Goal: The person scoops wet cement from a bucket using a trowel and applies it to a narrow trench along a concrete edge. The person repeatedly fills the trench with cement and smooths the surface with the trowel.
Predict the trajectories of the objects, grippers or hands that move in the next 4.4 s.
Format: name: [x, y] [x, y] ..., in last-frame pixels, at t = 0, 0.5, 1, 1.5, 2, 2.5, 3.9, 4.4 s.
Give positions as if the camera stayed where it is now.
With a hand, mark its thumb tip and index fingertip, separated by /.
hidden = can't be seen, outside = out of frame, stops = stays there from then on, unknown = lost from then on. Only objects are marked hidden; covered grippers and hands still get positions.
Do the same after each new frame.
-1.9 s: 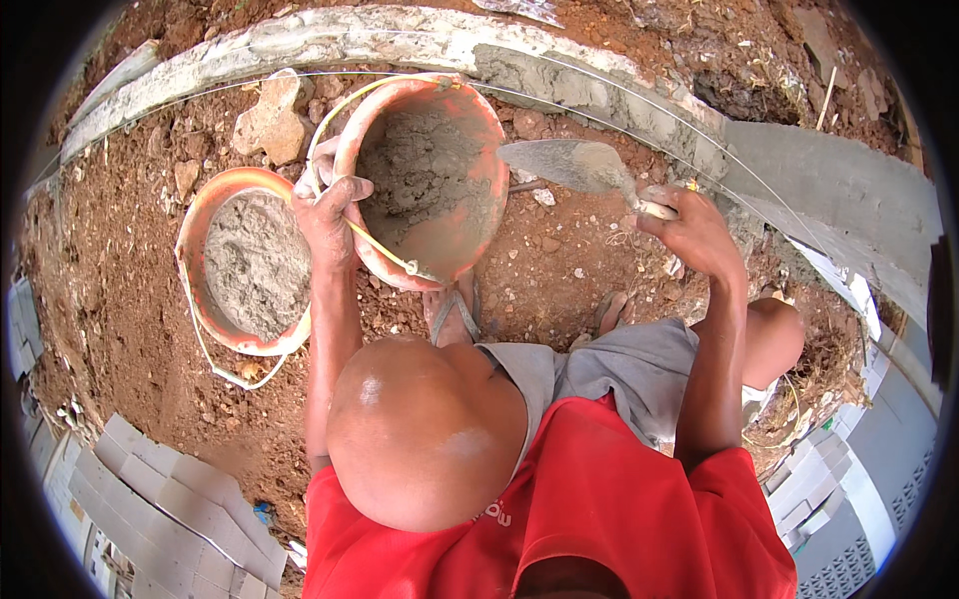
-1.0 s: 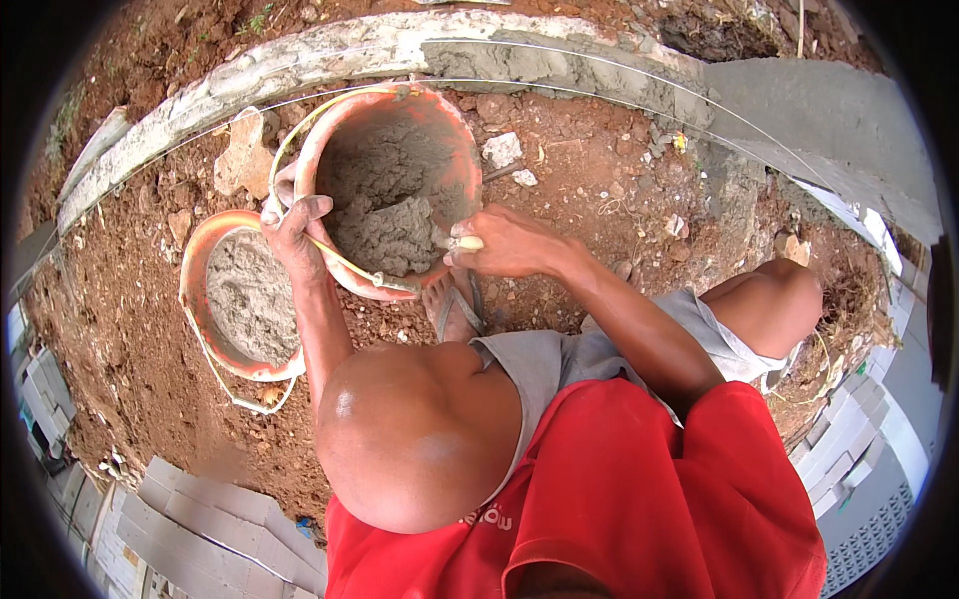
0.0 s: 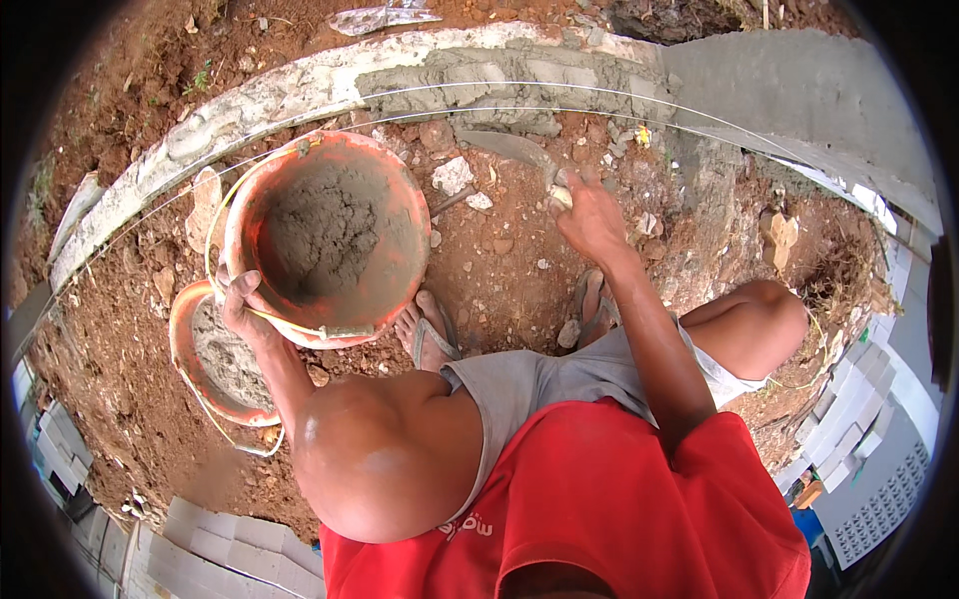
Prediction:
steel trowel with wooden handle: [527, 156] [607, 139] [553, 129] [611, 174] [388, 246] [368, 281] [654, 132] [647, 134]
left hand: [249, 275]/[239, 253] [250, 274]/[240, 246] [261, 250]/[248, 228] [267, 257]/[257, 245] [288, 284]/[280, 248] [279, 272]/[271, 256] [252, 259]/[246, 234] [248, 268]/[242, 265]
right hand: [553, 207]/[565, 179] [615, 179]/[631, 167] [578, 173]/[591, 163] [644, 221]/[651, 210] [428, 261]/[437, 256] [394, 296]/[417, 289] [658, 160]/[668, 170] [658, 175]/[660, 193]

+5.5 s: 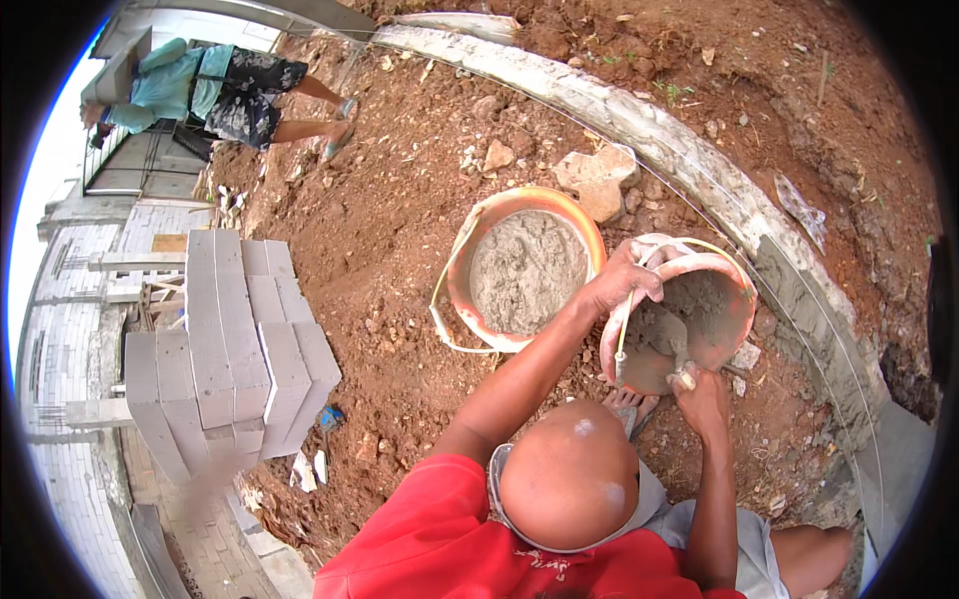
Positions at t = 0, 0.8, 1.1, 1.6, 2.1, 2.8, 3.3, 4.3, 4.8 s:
steel trowel with wooden handle: [670, 341] [701, 351] [692, 355] [648, 341] [738, 338] [754, 267] [776, 342] [791, 369] [773, 377]
orange cement bucket with yellow handle: [679, 319] [679, 324] [684, 336] [685, 322] [675, 310] [664, 316] [655, 341] [669, 318] [684, 327]
left hand: [654, 297]/[679, 266] [659, 304]/[675, 280] [673, 329]/[695, 306] [651, 297]/[665, 278] [616, 293]/[622, 273] [599, 309]/[605, 271] [573, 349]/[581, 326] [618, 312]/[628, 270] [650, 310]/[657, 293]
right hand: [676, 381]/[687, 373] [708, 388]/[721, 390] [709, 367]/[718, 367] [642, 369]/[651, 373] [755, 396]/[762, 403] [764, 298]/[780, 288] [773, 399]/[783, 390] [783, 422]/[785, 427] [770, 436]/[784, 427]

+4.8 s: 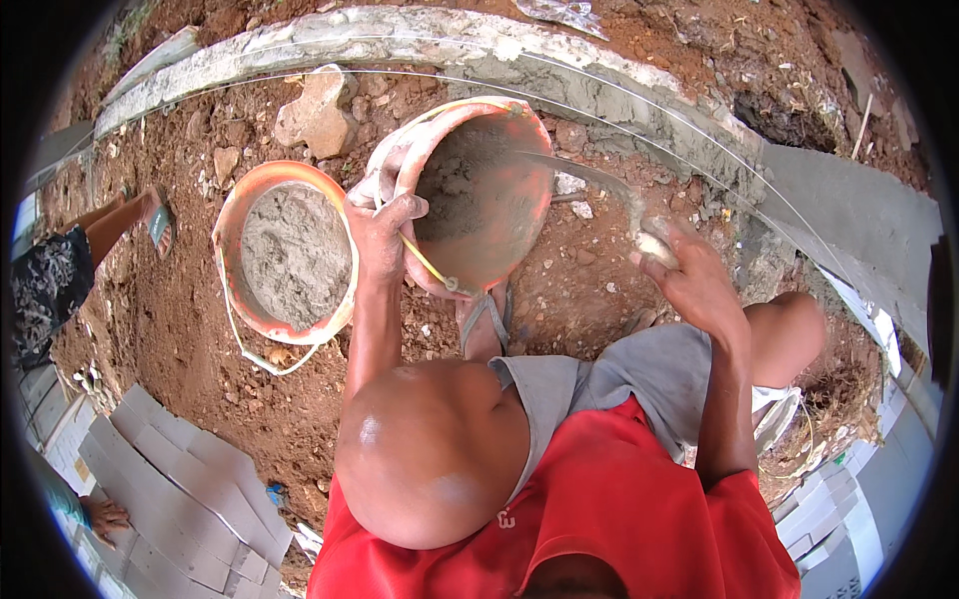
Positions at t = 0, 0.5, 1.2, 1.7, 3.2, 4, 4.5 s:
steel trowel with wooden handle: [613, 187] [490, 211] [492, 217] [525, 221] [492, 243] [460, 98] [472, 96]
orange cement bucket with yellow handle: [466, 196] [467, 202] [470, 217] [472, 211] [478, 227] [464, 241] [463, 243]
left hand: [416, 203]/[413, 182] [404, 209]/[411, 172] [428, 236]/[423, 224] [447, 223]/[455, 190] [386, 270]/[386, 221] [383, 299]/[376, 263] [384, 306]/[379, 265]
right hand: [647, 249]/[658, 231] [511, 256]/[522, 238] [509, 255]/[517, 235] [550, 249]/[564, 254] [516, 275]/[536, 269] [459, 103]/[477, 116] [509, 125]/[519, 110]

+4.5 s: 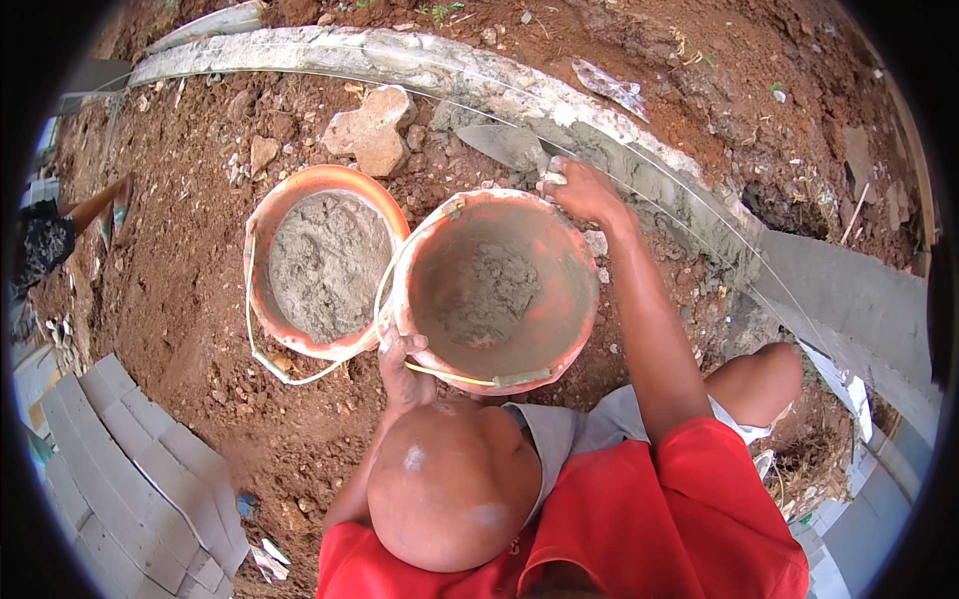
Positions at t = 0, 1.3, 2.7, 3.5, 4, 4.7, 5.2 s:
steel trowel with wooden handle: [520, 153] [531, 245] [564, 250] [543, 241] [568, 286] [560, 149] [616, 123]
orange cement bucket with yellow handle: [496, 291] [524, 246] [528, 239] [629, 268] [519, 275] [493, 271] [507, 268]
left hand: [414, 338]/[408, 297] [462, 254]/[468, 226] [520, 259]/[526, 217] [549, 305]/[531, 264] [433, 305]/[412, 273] [416, 312]/[400, 278] [441, 291]/[427, 255]
right hand: [550, 187]/[558, 174] [520, 285]/[532, 281] [578, 282]/[590, 285] [557, 282]/[569, 297] [599, 321]/[601, 340] [590, 181]/[593, 170] [615, 166]/[629, 152]

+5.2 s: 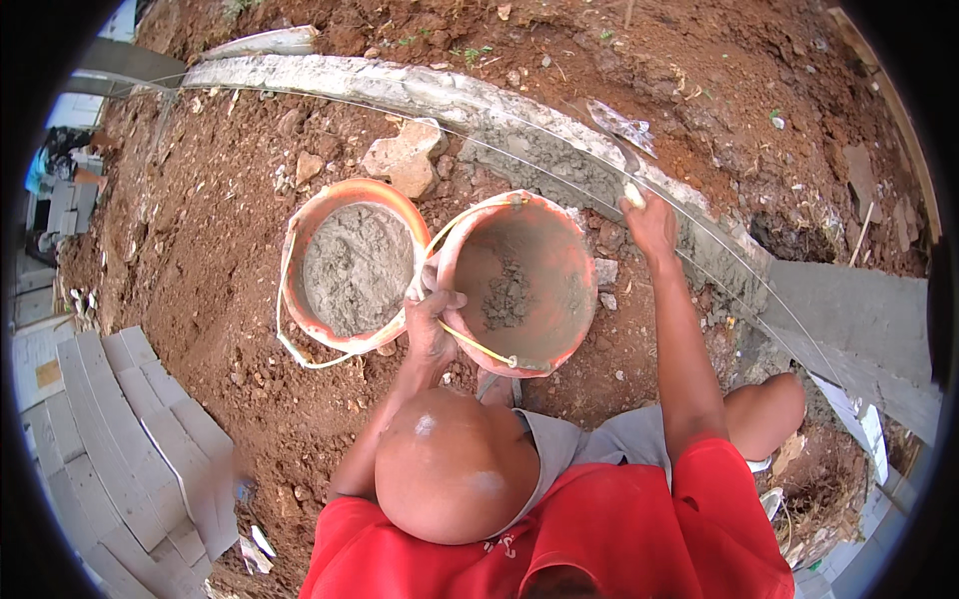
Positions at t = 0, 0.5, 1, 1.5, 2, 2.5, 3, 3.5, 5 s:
steel trowel with wooden handle: [626, 162] [644, 169] [711, 328] [567, 286] [545, 312] [624, 220] [655, 227] [527, 240] [549, 275]
orange cement bucket with yellow handle: [515, 283] [511, 273] [535, 275] [582, 290] [576, 280] [514, 293] [525, 274] [527, 256] [551, 275]
left hand: [454, 297]/[446, 264] [433, 283]/[427, 245] [479, 283]/[458, 269] [538, 313]/[527, 295] [514, 295]/[515, 256] [439, 304]/[427, 277] [453, 277]/[449, 247] [456, 231]/[460, 204] [519, 254]/[539, 223]
right hand: [624, 201]/[639, 190] [651, 231]/[658, 225] [716, 383]/[706, 386] [568, 314]/[580, 309] [561, 345]/[556, 361] [639, 253]/[642, 250] [645, 287]/[660, 264] [522, 294]/[534, 267] [562, 328]/[574, 313]

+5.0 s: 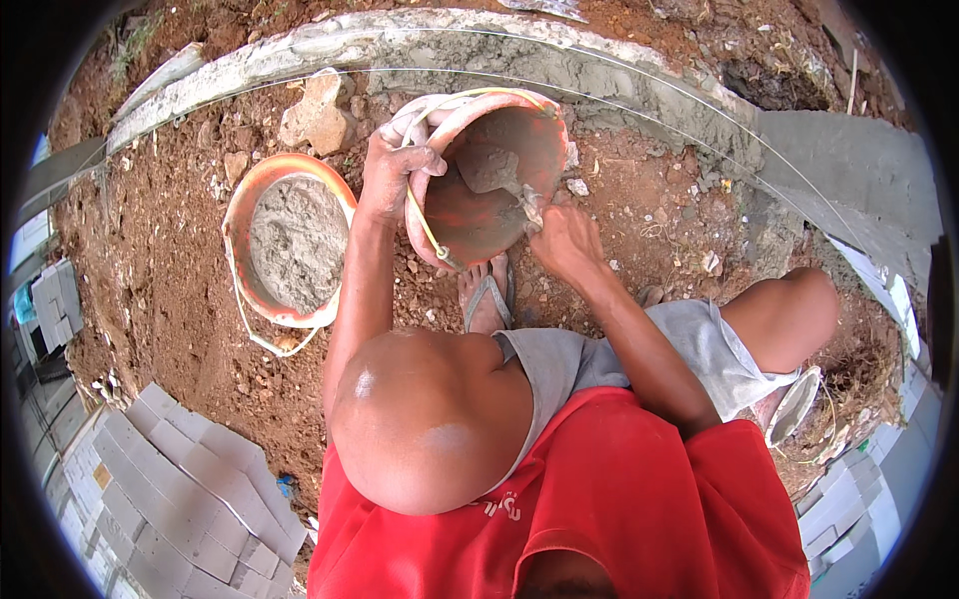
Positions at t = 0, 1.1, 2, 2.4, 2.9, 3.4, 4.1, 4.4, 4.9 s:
steel trowel with wooden handle: [501, 174] [482, 213] [637, 102] [596, 110] [540, 137] [342, 187] [396, 263] [388, 257] [460, 97]
orange cement bucket with yellow handle: [482, 175] [495, 167] [362, 171] [144, 244] [97, 289] stops
orange cement bucket with pale handle: [295, 241] [295, 241] [295, 241] [295, 241] [295, 241] [294, 250] [321, 227] stops
left hand: [438, 165]/[450, 124] [424, 184]/[422, 141] [254, 222]/[235, 210] [89, 348]/[81, 317] [194, 253]/[201, 243] [257, 247]/[256, 237] [290, 219]/[281, 212] [285, 225]/[278, 217] [274, 254]/[271, 260]
right hand: [532, 226]/[543, 207] [513, 241]/[514, 267] [628, 156]/[629, 156] [610, 166]/[611, 164] [577, 203]/[577, 193] [386, 207]/[402, 175] [374, 269]/[407, 249] [392, 284]/[408, 249] [455, 104]/[464, 109]

